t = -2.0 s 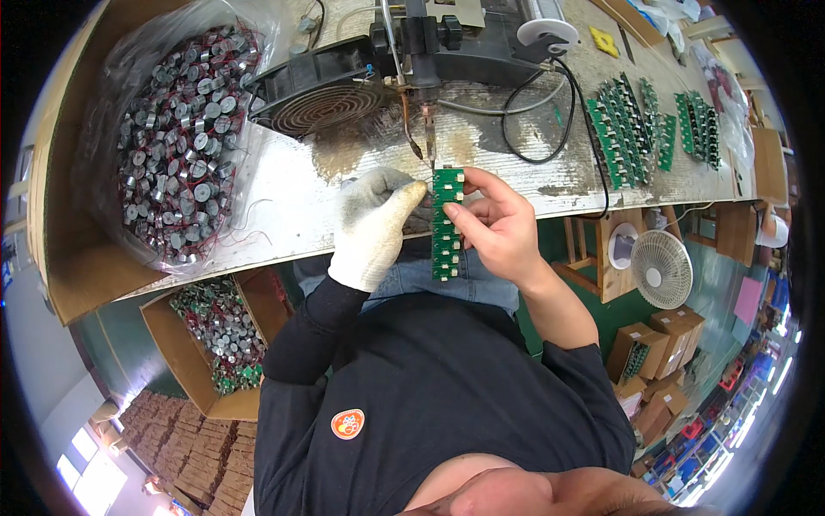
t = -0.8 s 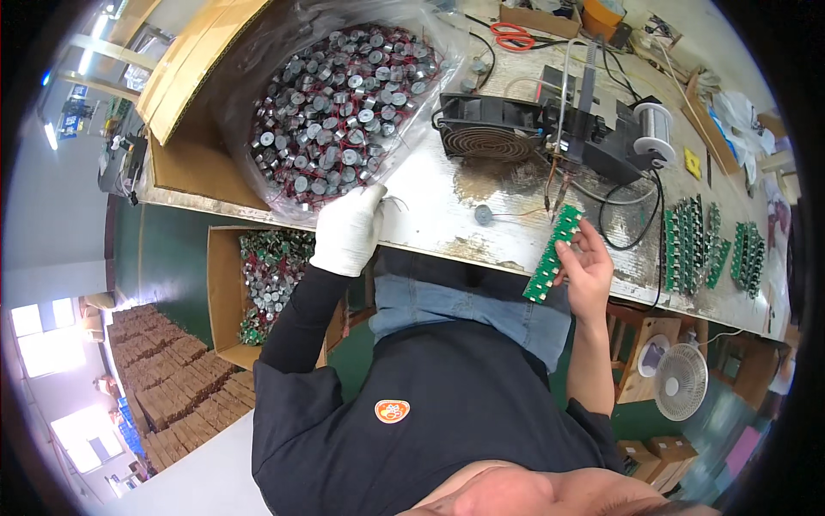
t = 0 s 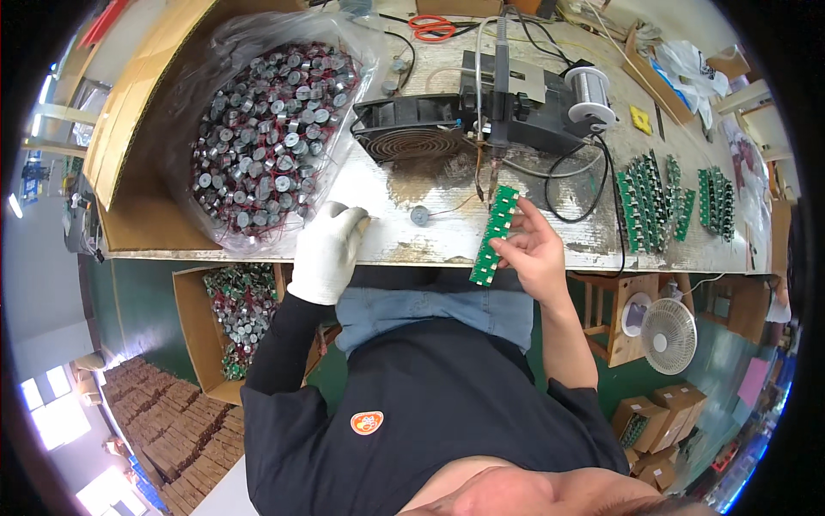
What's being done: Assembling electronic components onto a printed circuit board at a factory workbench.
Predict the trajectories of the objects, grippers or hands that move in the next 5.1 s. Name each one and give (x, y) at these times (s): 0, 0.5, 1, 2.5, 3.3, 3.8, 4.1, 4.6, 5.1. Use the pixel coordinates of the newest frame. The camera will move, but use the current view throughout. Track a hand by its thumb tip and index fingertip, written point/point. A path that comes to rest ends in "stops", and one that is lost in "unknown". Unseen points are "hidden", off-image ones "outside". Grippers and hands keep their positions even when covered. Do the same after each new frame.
round silver wired component: (420, 215) (420, 215) (400, 203) (417, 202) stops
left hand: (363, 225)/(364, 214) (440, 219)/(440, 215) (464, 221)/(466, 224) (467, 222)/(469, 226) (466, 216)/(466, 222) (467, 215)/(468, 222) (466, 214)/(468, 221) (463, 214)/(467, 223) (291, 220)/(280, 218)
right hand: (496, 243)/(514, 199) (495, 243)/(507, 196) (489, 256)/(500, 207) (493, 257)/(507, 208) (490, 258)/(507, 205) (491, 257)/(506, 207) (490, 260)/(508, 205) (488, 258)/(503, 207) (505, 239)/(519, 197)

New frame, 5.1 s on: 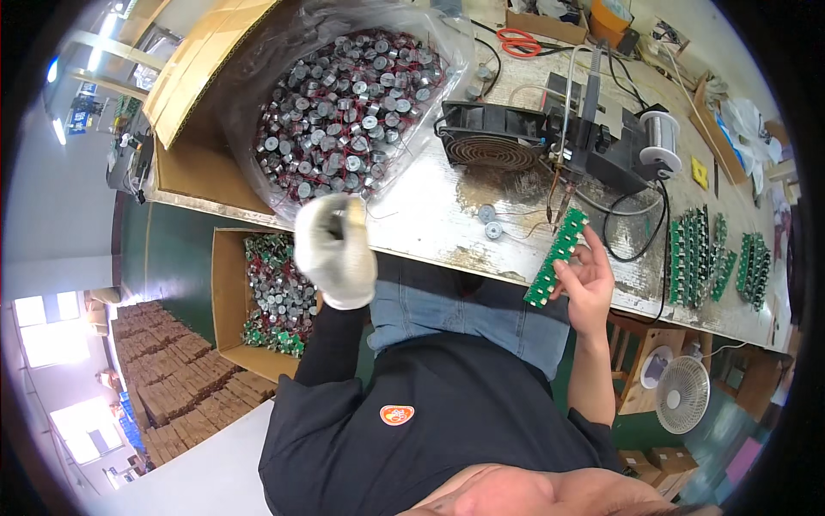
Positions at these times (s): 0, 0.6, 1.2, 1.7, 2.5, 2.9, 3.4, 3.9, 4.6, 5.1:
round silver wired component: hidden hidden (371, 124) (413, 234) hidden hidden hidden hidden hidden hidden
left hand: (358, 200)/(348, 196) (400, 115)/(386, 114) (390, 137)/(386, 134) (402, 208)/(397, 190) (464, 229)/(465, 220) (516, 251)/(515, 247) (523, 246)/(523, 247) (525, 244)/(525, 246) (523, 238)/(524, 241) (524, 236)/(524, 240)
right hand: (558, 264)/(578, 226) (556, 262)/(577, 224) (556, 263)/(577, 224) (556, 262)/(576, 223) (547, 270)/(574, 223) (545, 275)/(565, 228) stops

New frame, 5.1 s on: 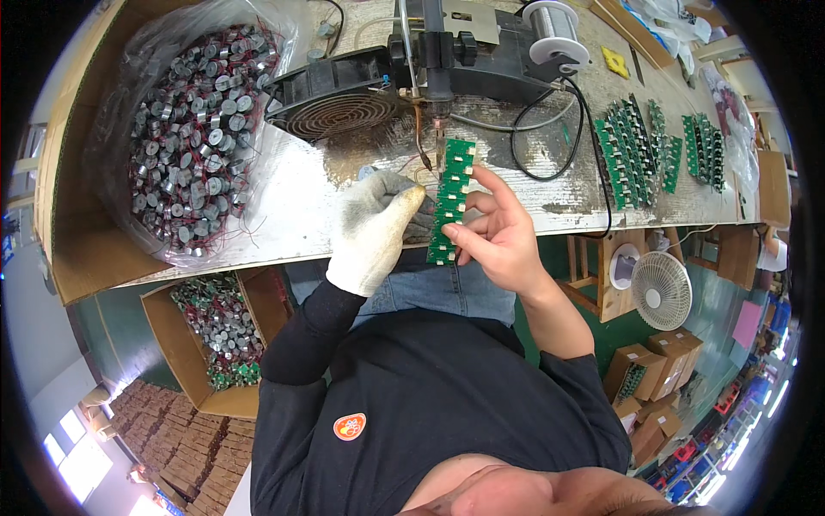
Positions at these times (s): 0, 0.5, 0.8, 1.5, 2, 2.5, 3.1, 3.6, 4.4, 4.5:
green circuit board strip: (451, 201) (458, 196) (471, 185) (467, 182) (464, 185) (462, 186) (462, 183) (456, 183) stops
round silver wired component: hidden hidden hidden (236, 229) hidden hidden hidden hidden (380, 193) (380, 194)
left hand: (416, 192)/(418, 195) (407, 207)/(396, 187) (344, 219)/(325, 199) (265, 230)/(255, 220) (293, 217)/(290, 198) (273, 218)/(278, 195) (379, 226)/(374, 207) (410, 223)/(411, 207) (426, 221)/(428, 212) (426, 219)/(429, 211)
right hand: (453, 231)/(467, 167) (456, 224)/(474, 165) (469, 209)/(488, 156) (466, 206)/(483, 153) (462, 209)/(477, 156) (462, 211)/(476, 158) (460, 217)/(477, 156) (458, 227)/(470, 163) stops

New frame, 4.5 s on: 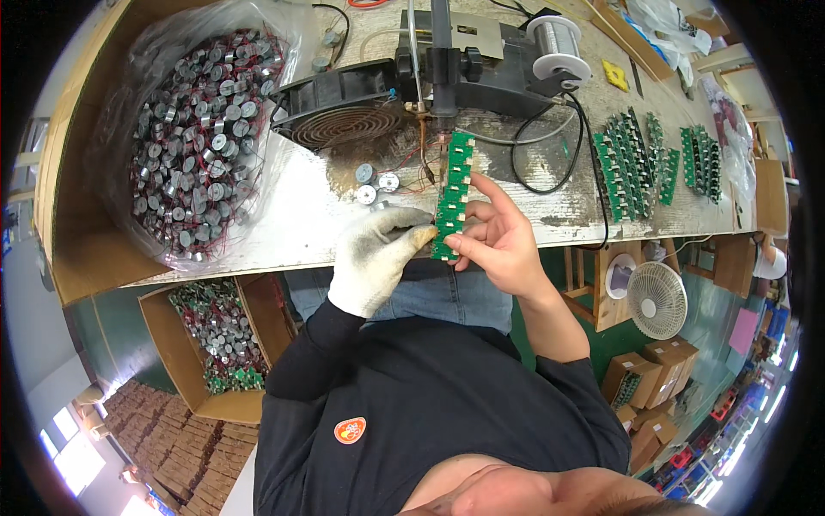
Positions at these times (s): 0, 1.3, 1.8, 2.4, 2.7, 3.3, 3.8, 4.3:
green circuit board strip: (454, 196) (456, 194) (456, 190) (456, 192) (456, 195) (456, 195) (450, 193) (472, 179)
round silver wired component: (382, 205) hidden hidden hidden hidden hidden hidden (363, 197)
left hand: (427, 231)/(430, 223) (424, 208)/(426, 213) (423, 203)/(426, 210) (422, 206)/(424, 210) (417, 200)/(423, 205) (416, 200)/(424, 204) (411, 198)/(416, 202) (236, 205)/(219, 204)
right hand: (455, 241)/(467, 174) (457, 240)/(467, 179) (457, 240)/(470, 175) (456, 240)/(467, 178) (457, 243)/(468, 181) (456, 244)/(469, 179) (450, 241)/(462, 179) (468, 220)/(481, 167)

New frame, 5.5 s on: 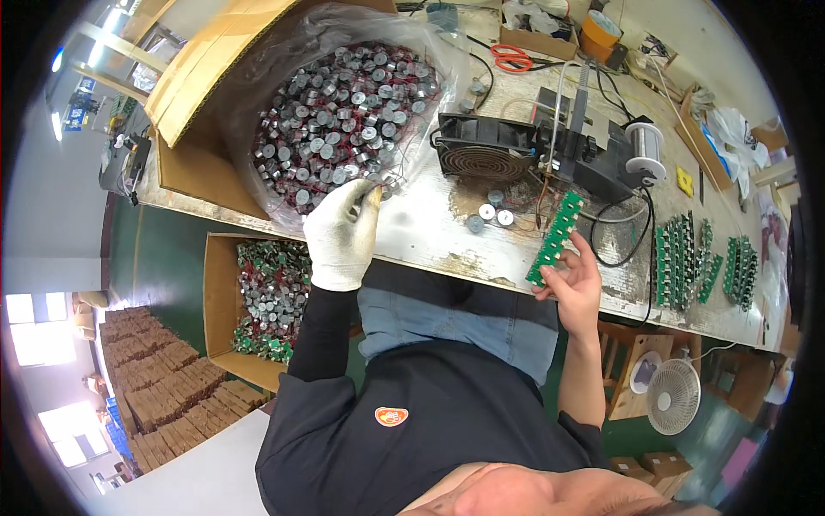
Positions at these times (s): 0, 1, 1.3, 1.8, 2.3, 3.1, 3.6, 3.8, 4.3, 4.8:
round silver wired component: hidden (374, 180) (372, 183) (417, 206) hidden hidden hidden hidden hidden hidden
left hand: (376, 194)/(370, 182) (425, 222)/(403, 201) (353, 169)/(326, 149) (408, 189)/(410, 179) (470, 246)/(473, 246) (516, 249)/(515, 252) stops

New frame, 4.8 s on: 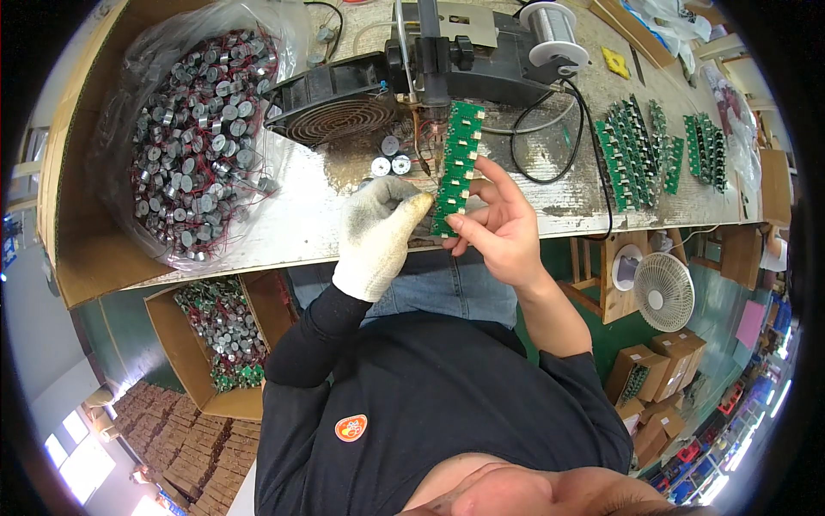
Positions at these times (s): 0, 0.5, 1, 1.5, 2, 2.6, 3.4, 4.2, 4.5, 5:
green circuit board strip: (459, 168) (458, 168) (469, 158) (469, 159) (463, 157) (460, 152) (461, 145) (462, 149) (463, 150) (471, 148)
round silver wired component: (389, 146) (389, 146) (389, 146) (389, 146) (389, 146) (389, 146) (403, 132) stops
round silver wired component: (401, 164) (401, 164) (401, 164) (401, 164) (401, 164) (401, 164) (413, 153) stops
round silver wired component: (380, 166) (380, 166) (380, 166) (380, 166) (380, 166) (380, 166) (394, 156) stops
round silver wired component: (353, 185) (353, 185) (353, 185) (353, 185) (353, 185) (353, 185) (368, 163) stops
left hand: (421, 198)/(421, 199) (419, 206)/(413, 201) (265, 210)/(246, 203) (290, 184)/(288, 171) (387, 213)/(386, 205) (426, 205)/(427, 209) (425, 198)/(425, 202) (424, 191)/(427, 200) (424, 193)/(426, 199) (395, 214)/(382, 196)
right hand: (458, 222)/(472, 158) (455, 219)/(471, 157) (466, 202)/(483, 148) (466, 204)/(480, 148) (458, 216)/(475, 151) (459, 211)/(468, 154) (459, 206)/(469, 150) (458, 211)/(469, 154) (458, 211)/(468, 156) (464, 205)/(478, 154)

